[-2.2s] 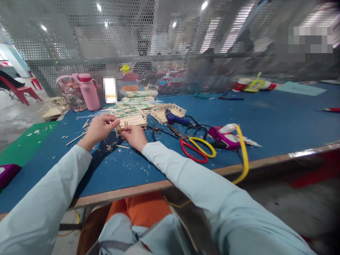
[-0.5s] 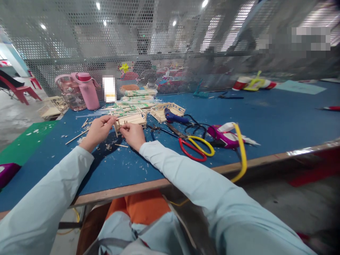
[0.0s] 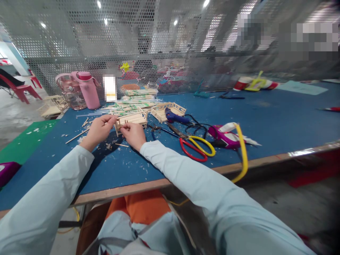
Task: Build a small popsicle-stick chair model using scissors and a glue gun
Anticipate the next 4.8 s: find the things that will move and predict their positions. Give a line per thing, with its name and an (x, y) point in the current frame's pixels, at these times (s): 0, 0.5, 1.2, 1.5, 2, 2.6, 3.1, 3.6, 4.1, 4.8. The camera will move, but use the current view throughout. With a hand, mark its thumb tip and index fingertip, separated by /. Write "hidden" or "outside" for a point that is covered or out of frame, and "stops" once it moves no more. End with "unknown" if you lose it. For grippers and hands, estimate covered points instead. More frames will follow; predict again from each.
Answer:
blue-handled cutting pliers: (159, 130) (159, 130) (159, 130) (156, 133) (155, 113) (153, 126) (144, 138) (143, 141) (143, 138) (153, 138)
short wooden stick: (120, 125) (122, 129) (127, 132) (132, 133) (146, 148) (132, 135) (136, 129) (137, 133) (138, 133) (131, 132)
left hand: (115, 118)/(119, 120) (119, 126)/(123, 119) (123, 132)/(121, 138) (130, 132)/(131, 136) (147, 145)/(146, 155) (134, 126)/(134, 134) (141, 132)/(138, 140) (138, 135)/(134, 146) (137, 134)/(133, 146) (132, 128)/(132, 133)
right hand: (121, 128)/(119, 130) (123, 132)/(123, 133) (136, 137)/(140, 133) (161, 143)/(165, 148) (170, 137)/(167, 144) (166, 149)/(153, 126) (158, 154)/(144, 132) (153, 154)/(142, 135) (154, 153)/(146, 132) (158, 143)/(159, 132)

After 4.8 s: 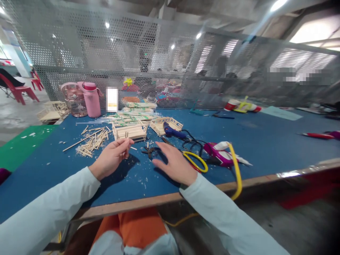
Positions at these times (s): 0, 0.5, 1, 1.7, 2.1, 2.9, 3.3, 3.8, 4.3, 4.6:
red and yellow handled scissors: (189, 157) (182, 156) (198, 177) (128, 162) (141, 165) (149, 167) (149, 164) (148, 165) (156, 163) (193, 159)
blue-handled cutting pliers: (154, 152) (163, 152) stops
short wooden stick: (131, 144) (133, 147) (131, 139) (133, 141) (134, 145) (134, 150) (135, 151) (134, 151) (137, 149) (135, 153)
left hand: (133, 140)/(132, 144) (136, 144)/(130, 147) (134, 136)/(134, 141) (137, 140)/(133, 149) (137, 143)/(133, 151) (138, 149)/(135, 157) (136, 152)/(137, 155) (138, 155)/(137, 158) (141, 149)/(138, 155) (135, 152)/(138, 153)
right hand: (156, 157)/(157, 144) (185, 162)/(180, 149) (197, 184)/(185, 169) (137, 164)/(132, 157) (135, 166)/(135, 161) (140, 183)/(136, 151) (136, 187)/(138, 149) (136, 191)/(136, 150) (149, 161)/(149, 158) (195, 162)/(191, 156)

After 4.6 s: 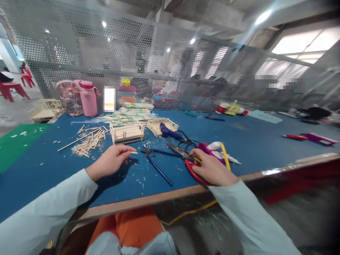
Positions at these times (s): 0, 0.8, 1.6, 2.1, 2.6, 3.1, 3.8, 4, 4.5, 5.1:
short wooden stick: (133, 152) (117, 134) (114, 131) (115, 130) (116, 129) (116, 131) (116, 133) (117, 131) (117, 137) (115, 132)
left hand: (133, 152)/(136, 153) (107, 121)/(106, 117) (114, 134)/(116, 121) (116, 132)/(116, 120) (113, 133)/(116, 121) (110, 134)/(116, 122) (99, 125)/(97, 118) (99, 123)/(98, 120) (119, 136)/(112, 143) (120, 131)/(116, 140)
right hand: (191, 162)/(187, 156) (115, 136)/(114, 137) (115, 132)/(115, 132) (116, 132)/(116, 133) (116, 132)/(116, 133) (118, 132)/(117, 131) (117, 132)/(116, 133) (116, 132)/(116, 133) (117, 140)/(116, 140) (151, 138)/(151, 130)

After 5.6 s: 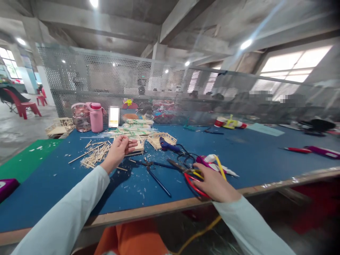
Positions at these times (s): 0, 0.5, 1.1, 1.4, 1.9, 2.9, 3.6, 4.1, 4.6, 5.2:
red and yellow handled scissors: (190, 174) (155, 137) (147, 147) (147, 147) (135, 155) (136, 157) (137, 156) (142, 152) (143, 150) (135, 153)
short wooden stick: (129, 141) (132, 140) (133, 150) (133, 149) (127, 141) (129, 143) (130, 143) (132, 147) (130, 146) (128, 142)
left hand: (130, 136)/(127, 140) (135, 142)/(132, 140) (136, 150)/(133, 145) (134, 148)/(129, 159) (126, 140)/(126, 148) (127, 143)/(129, 148) (128, 143)/(130, 150) (130, 145)/(131, 152) (131, 143)/(129, 148) (128, 143)/(127, 143)
right hand: (194, 177)/(190, 165) (144, 142)/(149, 135) (137, 148)/(139, 142) (137, 148)/(139, 142) (130, 162)/(125, 151) (127, 166)/(123, 154) (131, 165)/(125, 156) (134, 152)/(133, 149) (131, 150)/(133, 147) (124, 159)/(126, 152)

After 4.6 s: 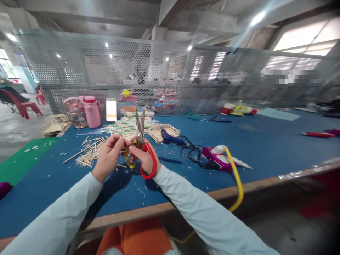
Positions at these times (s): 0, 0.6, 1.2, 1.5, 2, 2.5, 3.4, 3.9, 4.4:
red and yellow handled scissors: (141, 145) (133, 149) (132, 150) (131, 150) (131, 150) (131, 151) (132, 149) (132, 153) (132, 152)
short wooden stick: (126, 142) (125, 137) (124, 137) (124, 137) (124, 137) (121, 134) (127, 138) (124, 137) (122, 135)
left hand: (127, 138)/(126, 143) (124, 139)/(123, 138) (122, 137)/(123, 141) (121, 138)/(124, 142) (122, 139)/(125, 140) (119, 136)/(122, 138) (124, 139)/(126, 144) (124, 136)/(122, 148) (119, 137)/(120, 144)
right hand: (128, 146)/(131, 142) (121, 156)/(123, 148) (124, 153)/(120, 148) (128, 156)/(118, 147) (131, 155)/(119, 149) (126, 149)/(125, 157) (125, 147)/(123, 153) (125, 158)/(118, 146) (126, 152)/(124, 156)

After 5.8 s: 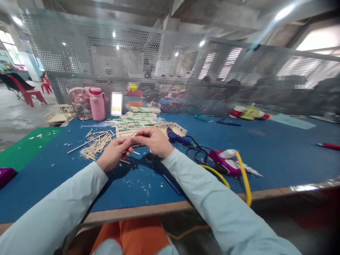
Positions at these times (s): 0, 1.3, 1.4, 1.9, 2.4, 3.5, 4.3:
short wooden stick: (132, 138) (123, 135) (124, 135) (147, 123) (148, 126) (123, 135) hidden
left hand: (136, 138)/(131, 149) (123, 137)/(124, 125) (124, 136)/(124, 125) (123, 134)/(123, 125) (123, 133)/(122, 126) (122, 133)/(121, 129) (121, 147)/(117, 147)
right hand: (132, 138)/(132, 139) (124, 136)/(123, 136) (125, 136)/(123, 136) (148, 126)/(143, 120) (147, 130)/(145, 124) (123, 137)/(122, 135) (173, 138)/(175, 137)

